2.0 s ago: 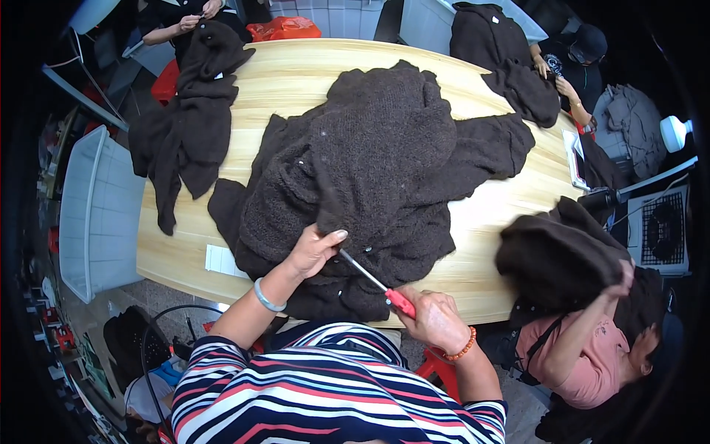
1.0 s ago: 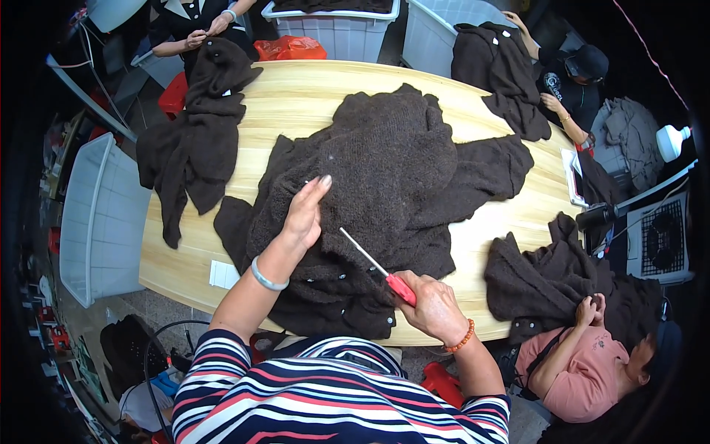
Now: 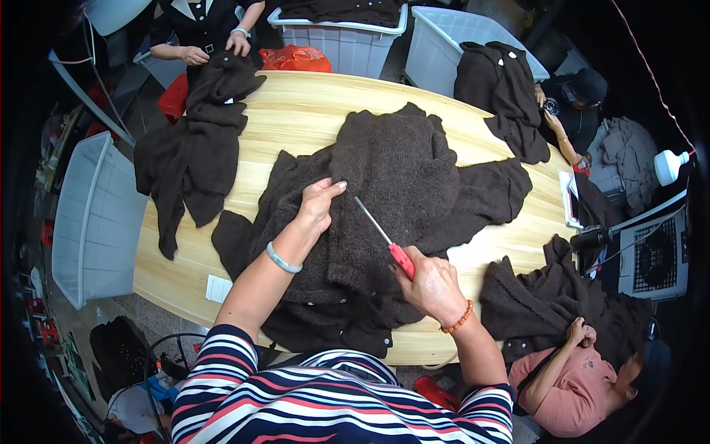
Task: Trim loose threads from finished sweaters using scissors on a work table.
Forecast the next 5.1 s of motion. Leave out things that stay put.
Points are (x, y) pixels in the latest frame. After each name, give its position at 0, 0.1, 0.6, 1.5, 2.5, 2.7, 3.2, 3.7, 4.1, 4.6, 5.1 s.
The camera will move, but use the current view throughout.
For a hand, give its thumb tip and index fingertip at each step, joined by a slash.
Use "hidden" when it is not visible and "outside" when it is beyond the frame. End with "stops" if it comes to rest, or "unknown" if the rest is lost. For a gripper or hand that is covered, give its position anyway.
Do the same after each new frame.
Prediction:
red-handled metal tool: (388, 241) (386, 238) (380, 238) (392, 300) (398, 300) (398, 314) (410, 320) (392, 320) (418, 304) (430, 311) (428, 301)
dark brown knit sweater: (390, 189) (393, 186) (391, 191) (391, 187) (392, 189) (395, 193) (391, 189) (386, 186) (393, 170) (408, 174) (413, 171)
left hand: (344, 184)/(347, 180) (345, 193)/(349, 188) (340, 193)/(343, 186) (349, 246)/(343, 229) (348, 224)/(350, 227) (360, 272)/(346, 233) (342, 246)/(353, 241) (318, 218)/(331, 211) (322, 140)/(338, 131) (391, 243)/(394, 210) (379, 217)/(380, 204)
right hand: (397, 270)/(406, 261) (396, 263)/(408, 258) (391, 264)/(404, 259) (406, 325)/(412, 313) (406, 326)/(413, 317) (407, 336)/(412, 324) (415, 344)/(421, 333) (402, 342)/(408, 333) (420, 329)/(426, 317) (431, 331)/(437, 323) (430, 324)/(438, 315)

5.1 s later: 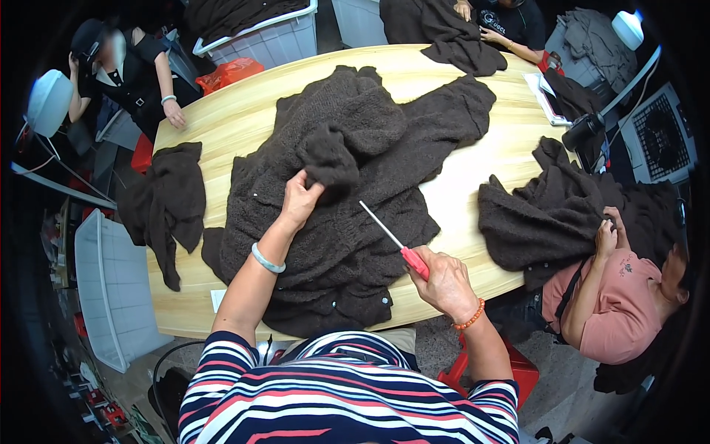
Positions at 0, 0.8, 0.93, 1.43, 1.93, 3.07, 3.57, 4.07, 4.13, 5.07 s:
red-handled metal tool: (399, 245) (401, 244) (395, 258) (389, 279) (402, 226) (412, 236) (392, 229) (385, 224) (389, 222) (445, 203)
dark brown knit sweater: (344, 124) (344, 129) (347, 136) (347, 147) (347, 143) (168, 195) (137, 209) (176, 209) stops
dark brown knit sweater: (388, 172) (388, 172) (388, 172) (388, 172) (388, 172) (388, 172) (388, 172) (388, 172) (388, 172) (335, 178)
left hand: (328, 180)/(327, 168) (326, 181)/(330, 169) (327, 202)/(329, 188) (314, 231)/(316, 216) (322, 243)/(324, 233) (57, 228)/(61, 221) (113, 157)/(110, 153) (235, 247)/(239, 252) (233, 239)/(236, 241) (380, 248)/(372, 237)
right hand: (410, 269)/(417, 257) (411, 268)/(416, 256) (408, 282)/(414, 271) (407, 301)/(411, 291) (414, 252)/(420, 244) (416, 259)/(422, 251) (402, 252)/(407, 242) (394, 246)/(398, 235) (393, 246)/(397, 234) (451, 226)/(450, 214)

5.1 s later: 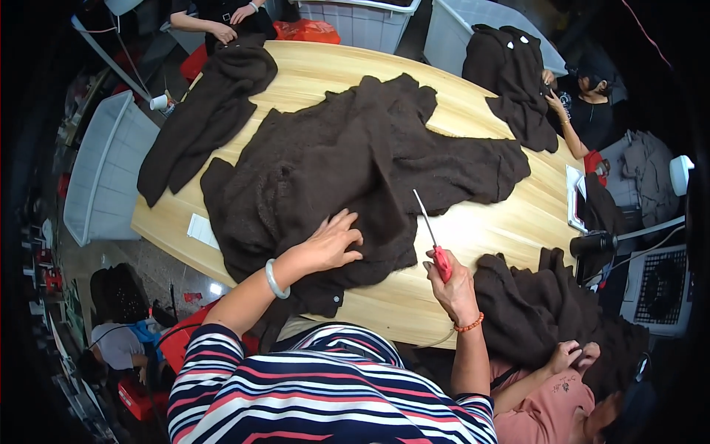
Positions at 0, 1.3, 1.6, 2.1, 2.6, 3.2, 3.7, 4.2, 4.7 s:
red-handled metal tool: (434, 243) (425, 249) (396, 256) (407, 244) (398, 259) (405, 256) (393, 268) (438, 247) (457, 174)
dark brown knit sweater: (349, 172) (377, 159) (378, 159) (379, 159) (377, 155) (379, 156) (385, 157) (411, 159) (348, 229)
left hand: (357, 252)/(356, 239) (363, 207)/(358, 187) (357, 196)/(357, 197) (359, 232)/(351, 210) (362, 180)/(363, 185) (347, 192)/(336, 176) (364, 218)/(367, 211) (395, 198)/(396, 206) (48, 201)/(57, 206)
right hand: (428, 266)/(433, 255) (422, 266)/(427, 258) (402, 275)/(409, 269) (411, 264)/(416, 256) (406, 280)/(414, 276) (409, 279)/(417, 276) (403, 286)/(410, 284) (429, 266)/(436, 265) (443, 198)/(460, 190)

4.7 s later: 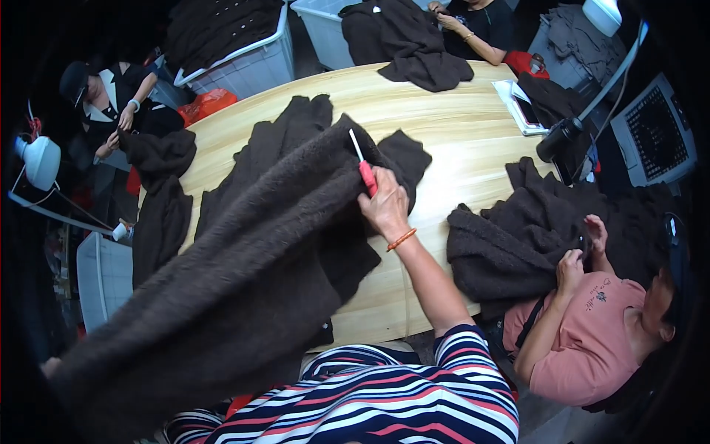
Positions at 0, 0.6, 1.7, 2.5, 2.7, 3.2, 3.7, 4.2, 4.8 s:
red-handled metal tool: (362, 161) (372, 226) (337, 167) (346, 305) (357, 298) (354, 300) (354, 308) (381, 305) (376, 300)
dark brown knit sweater: (250, 272) (298, 199) (290, 214) (310, 219) (310, 215) (320, 215) stops
left hand: (66, 337)/(72, 337) (302, 265)/(314, 250) (290, 260)/(296, 250) (312, 274)/(311, 268) (318, 260)/(322, 252) (314, 268)/(308, 247) (324, 278)/(321, 280) (344, 269)/(348, 251) (341, 271)/(341, 269)
right hand: (361, 190)/(373, 174) (378, 249)/(386, 243) (343, 191)/(348, 182) (359, 321)/(361, 312) (367, 317)/(372, 308) (370, 318)/(372, 308) (370, 323)/(375, 316) (394, 322)/(398, 315) (389, 319)/(394, 312)

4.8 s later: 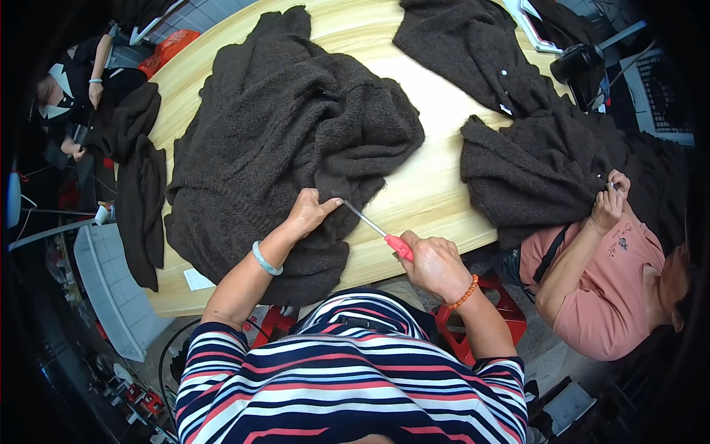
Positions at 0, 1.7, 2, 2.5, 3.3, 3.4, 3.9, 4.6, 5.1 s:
red-handled metal tool: (384, 235) (395, 242) (381, 244) (408, 219) (395, 235) (392, 235) (351, 255) hidden hidden
dark brown knit sweater: (311, 139) (302, 152) (295, 151) (292, 142) (290, 154) (288, 155) (304, 146) (384, 154) (527, 139)
left hand: (339, 201)/(339, 199) (324, 249)/(319, 216) (316, 236)/(311, 211) (352, 166)/(351, 174) (285, 227)/(292, 205) (287, 226)/(294, 204) (286, 221)/(294, 209) (551, 278)/(568, 260) (565, 163)/(568, 162)
right hand: (402, 258)/(406, 249) (411, 260)/(413, 249) (404, 262)/(403, 251) (418, 241)/(425, 229) (412, 253)/(414, 241) (411, 254)/(413, 242) (377, 268)/(383, 258) (463, 213)/(450, 200) (597, 173)/(605, 171)

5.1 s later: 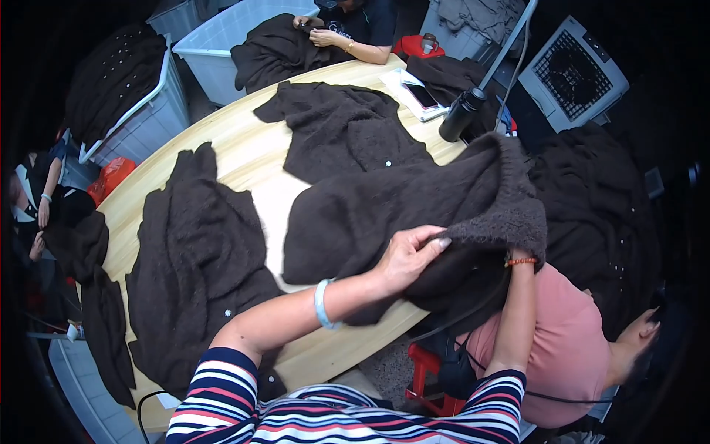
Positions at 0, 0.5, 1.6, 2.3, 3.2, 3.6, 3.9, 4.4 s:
red-handled metal tool: hidden (445, 289) (418, 187) (453, 230) (582, 72) hidden hidden hidden
dark brown knit sweater: (416, 222) (418, 211) (452, 193) (474, 251) (523, 159) (470, 180) (488, 168) (481, 200)
dark brown knit sweater: (346, 131) (345, 124) (200, 224) (248, 198) (241, 194) stops
left hand: (442, 238)/(450, 234) (334, 178)/(336, 148) (77, 287)/(72, 282) (233, 278)/(237, 253) (239, 272)/(239, 247) (236, 273)/(236, 247) (238, 272)/(238, 246) (429, 284)/(434, 267)
right hand: (506, 213)/(515, 205) (438, 301)/(446, 284) (414, 202)/(418, 186) (443, 241)/(461, 226) (561, 7)/(562, 7) (571, 168)/(576, 160) (554, 302)/(549, 296) (546, 287)/(541, 278)

